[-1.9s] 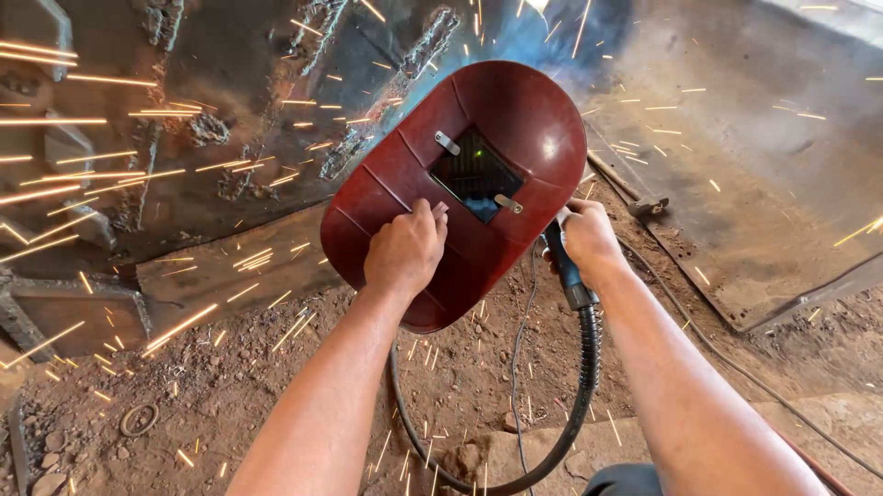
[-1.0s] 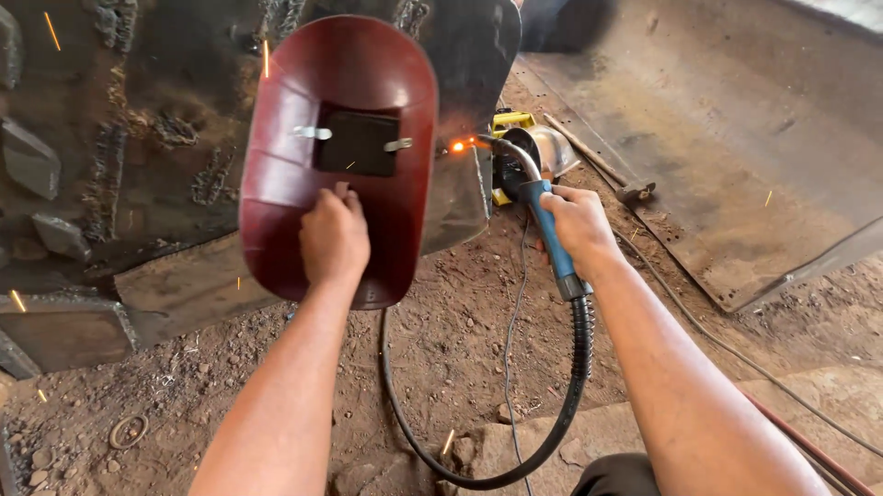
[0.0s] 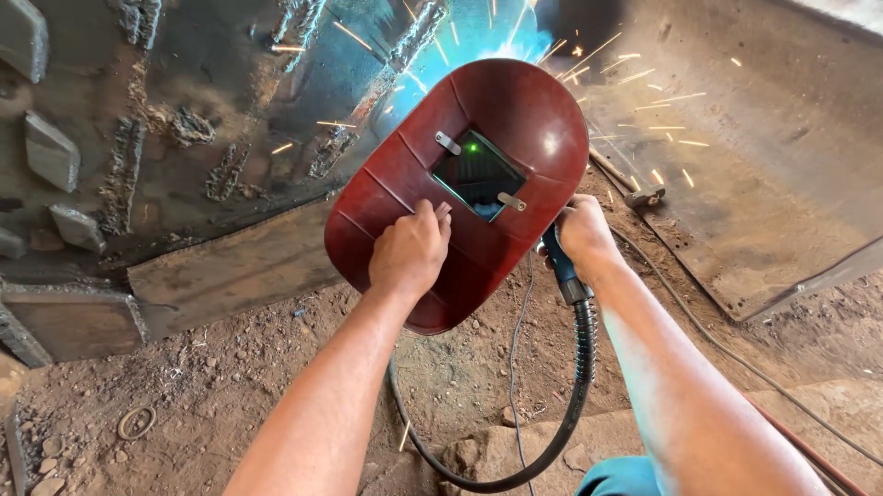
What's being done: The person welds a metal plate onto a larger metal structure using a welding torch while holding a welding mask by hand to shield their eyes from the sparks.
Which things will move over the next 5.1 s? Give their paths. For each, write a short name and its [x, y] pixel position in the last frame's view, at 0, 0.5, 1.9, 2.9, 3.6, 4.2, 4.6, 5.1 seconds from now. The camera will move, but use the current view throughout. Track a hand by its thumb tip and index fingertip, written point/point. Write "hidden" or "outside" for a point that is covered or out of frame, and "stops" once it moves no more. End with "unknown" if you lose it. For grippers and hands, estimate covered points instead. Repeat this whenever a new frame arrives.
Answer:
dark red handheld welding mask: [458, 194] [452, 194] [423, 181] [455, 190] [443, 183] [365, 166] [442, 190] [467, 193]
left hand: [447, 213]/[428, 225] [442, 215]/[423, 226] [420, 202]/[407, 220] [446, 215]/[429, 226] [436, 205]/[422, 220] [377, 194]/[369, 215] [437, 209]/[425, 225] [459, 213]/[441, 229]

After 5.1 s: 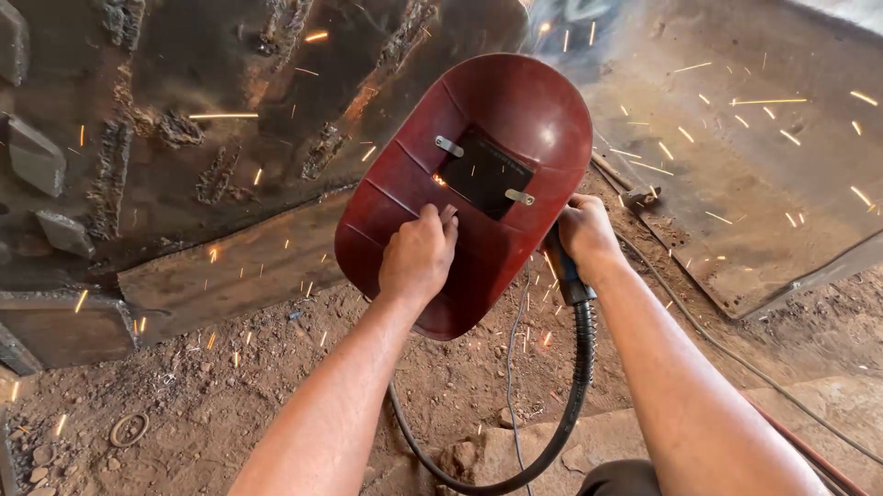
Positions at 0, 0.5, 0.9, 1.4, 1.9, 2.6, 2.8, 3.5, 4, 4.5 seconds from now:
dark red handheld welding mask: [464, 194] [458, 191] [451, 188] [219, 162] [18, 243] [107, 242] [78, 249] [52, 266] outside outside
blue-handled welding torch with hose: [563, 258] [559, 255] [560, 251] [581, 272] [596, 297] [548, 280] [529, 278] [420, 271] [374, 308] [352, 325]
left hand: [455, 215]/[438, 231] [450, 216]/[434, 231] [443, 210]/[428, 225] [248, 189]/[245, 213] [58, 253]/[69, 269] [137, 251]/[145, 271] [109, 258]/[121, 277] [77, 273]/[92, 294] outside outside
right hand: [547, 201]/[529, 209] [554, 201]/[536, 205] [553, 206]/[541, 215] [573, 242]/[570, 249] [583, 266]/[575, 269] [525, 253]/[518, 251] [503, 252]/[497, 248] [405, 233]/[396, 250] [355, 280]/[356, 297] [331, 301]/[342, 323]

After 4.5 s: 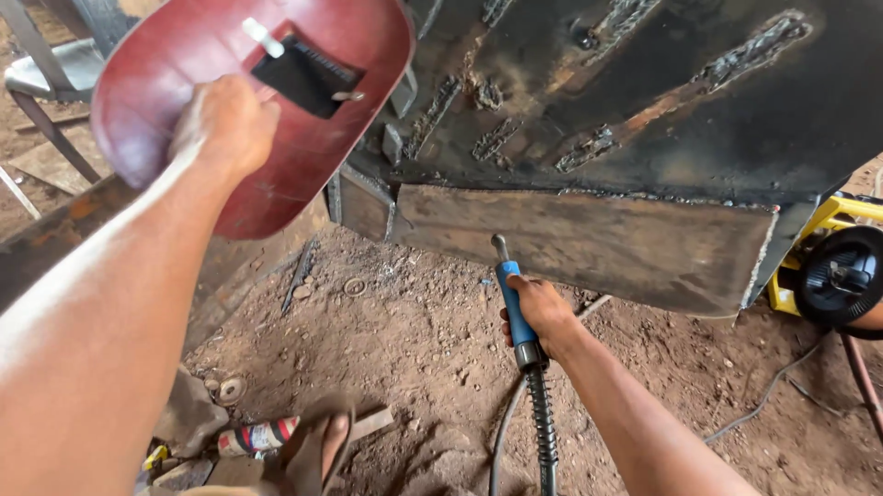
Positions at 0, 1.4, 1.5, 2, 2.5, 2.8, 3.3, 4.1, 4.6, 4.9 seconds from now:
dark red handheld welding mask: [259, 96] [407, 185] [417, 190] [427, 179] [525, 115] [554, 135] [588, 145] [625, 167] [645, 179] [647, 181]
blue-handled welding torch with hose: [517, 309] [600, 372] [599, 369] [597, 302] [591, 237] [593, 237] [550, 288] [554, 294] [564, 302] [567, 304]
left hand: [267, 104]/[250, 109] [416, 193]/[414, 216] [427, 199]/[421, 220] [439, 192]/[426, 207] [530, 135]/[513, 147] [556, 149]/[530, 169] [582, 163]/[556, 178] [604, 182]/[582, 186] [614, 188]/[602, 188] [618, 190]/[602, 190]
right hand: [512, 279]/[511, 302] [576, 333]/[583, 355] [576, 323]/[582, 347] [619, 273]/[599, 289] [606, 215]/[620, 223] [606, 205]/[625, 224] [638, 239]/[608, 228] [619, 231]/[614, 227] [627, 233]/[627, 224] [625, 236]/[624, 227]

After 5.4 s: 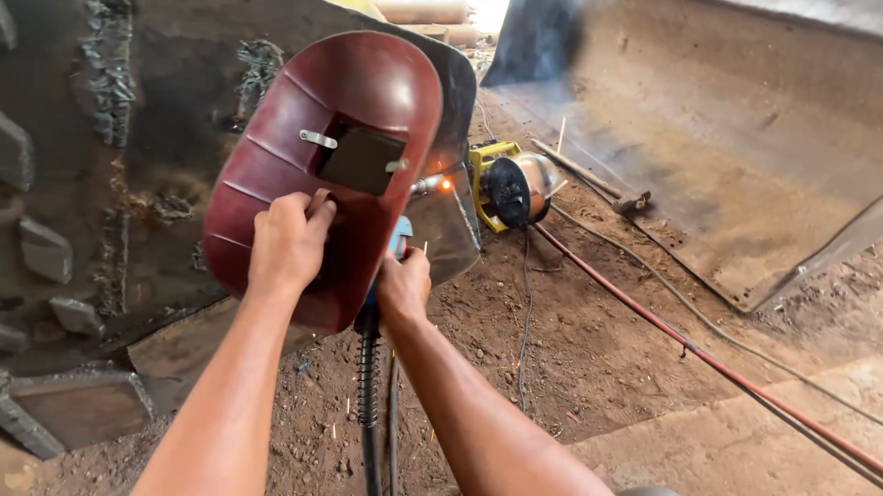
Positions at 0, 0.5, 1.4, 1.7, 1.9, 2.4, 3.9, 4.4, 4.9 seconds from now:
dark red handheld welding mask: [324, 180] [332, 191] [390, 206] stops
blue-handled welding torch with hose: [386, 265] [377, 295] [378, 338] stops
left hand: [328, 200]/[318, 213] [336, 206]/[323, 220] [377, 219]/[358, 230] [375, 221]/[358, 232] stops
right hand: [384, 244]/[397, 251] [376, 242]/[389, 253] [366, 263]/[364, 248] [370, 265]/[369, 245] [372, 261]/[366, 247] [372, 262]/[368, 246] [372, 259]/[367, 247] [363, 272]/[364, 254] [374, 265]/[371, 250]

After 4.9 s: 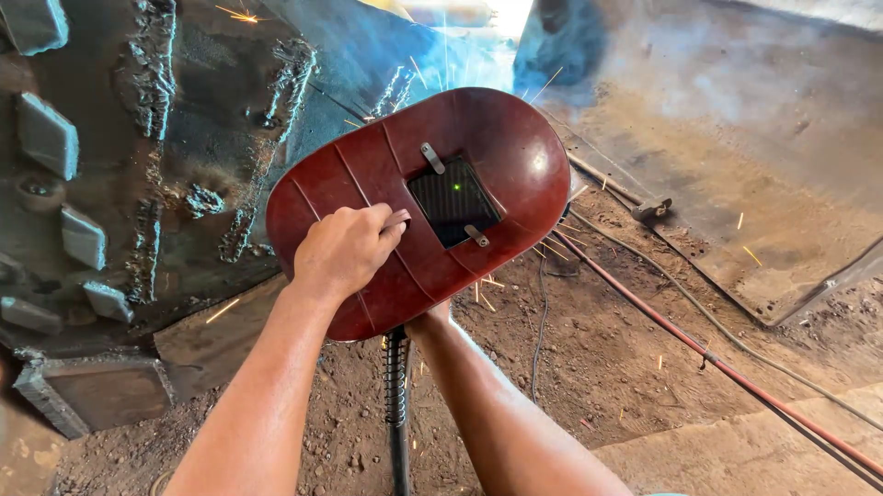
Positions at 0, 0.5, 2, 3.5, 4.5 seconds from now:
dark red handheld welding mask: [418, 212] [417, 212] [326, 171] [332, 181] [409, 215]
blue-handled welding torch with hose: [396, 339] [395, 339] [377, 282] [381, 287] [372, 345]
left hand: [401, 224]/[383, 233] [401, 224]/[384, 232] [330, 192]/[321, 208] [335, 201]/[328, 226] [395, 224]/[373, 235]
right hand: [398, 265]/[395, 250] [397, 263]/[393, 250] [376, 260]/[388, 273] [379, 264]/[391, 274] [393, 262]/[385, 253]

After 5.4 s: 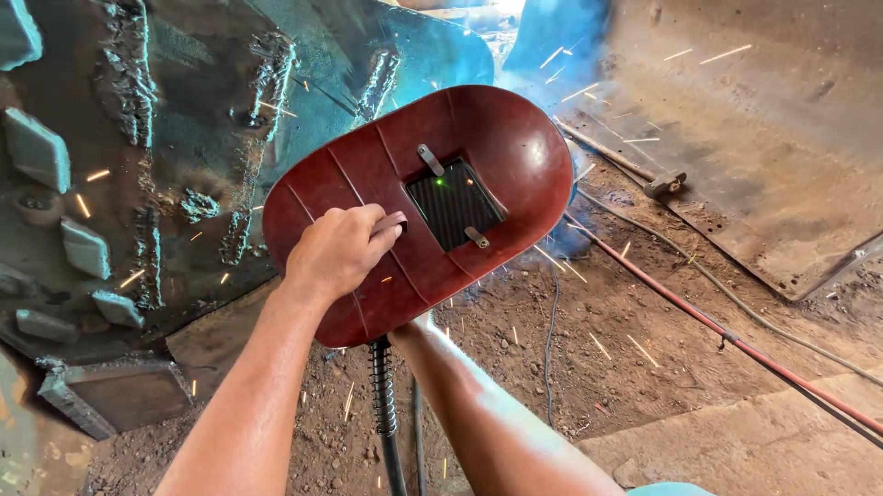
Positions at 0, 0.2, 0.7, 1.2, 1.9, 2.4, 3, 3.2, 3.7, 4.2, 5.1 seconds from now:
dark red handheld welding mask: [418, 214] [419, 215] [418, 216] [417, 216] [417, 218] [416, 217] [223, 157] [225, 196] [213, 210] [197, 208] [315, 308]
blue-handled welding torch with hose: [378, 347] [377, 347] [378, 348] [377, 348] [376, 348] [376, 346] [519, 245] [564, 247] [597, 266] [604, 275] outside
left hand: [400, 224]/[379, 236] [399, 226]/[379, 235] [401, 227]/[378, 242] [399, 228]/[379, 241] [400, 228]/[378, 242] [398, 226]/[378, 237] [241, 167]/[241, 195] [254, 214]/[250, 235] [239, 229]/[240, 251] [225, 230]/[233, 250] outside
right hand: [379, 267]/[372, 251] [378, 267]/[371, 252] [378, 267]/[370, 253] [380, 266]/[369, 252] [381, 268]/[373, 254] [369, 274]/[366, 260] [477, 218]/[484, 227] [527, 223]/[521, 215] [563, 240]/[544, 223] [569, 252]/[558, 238] [813, 453]/[798, 435]

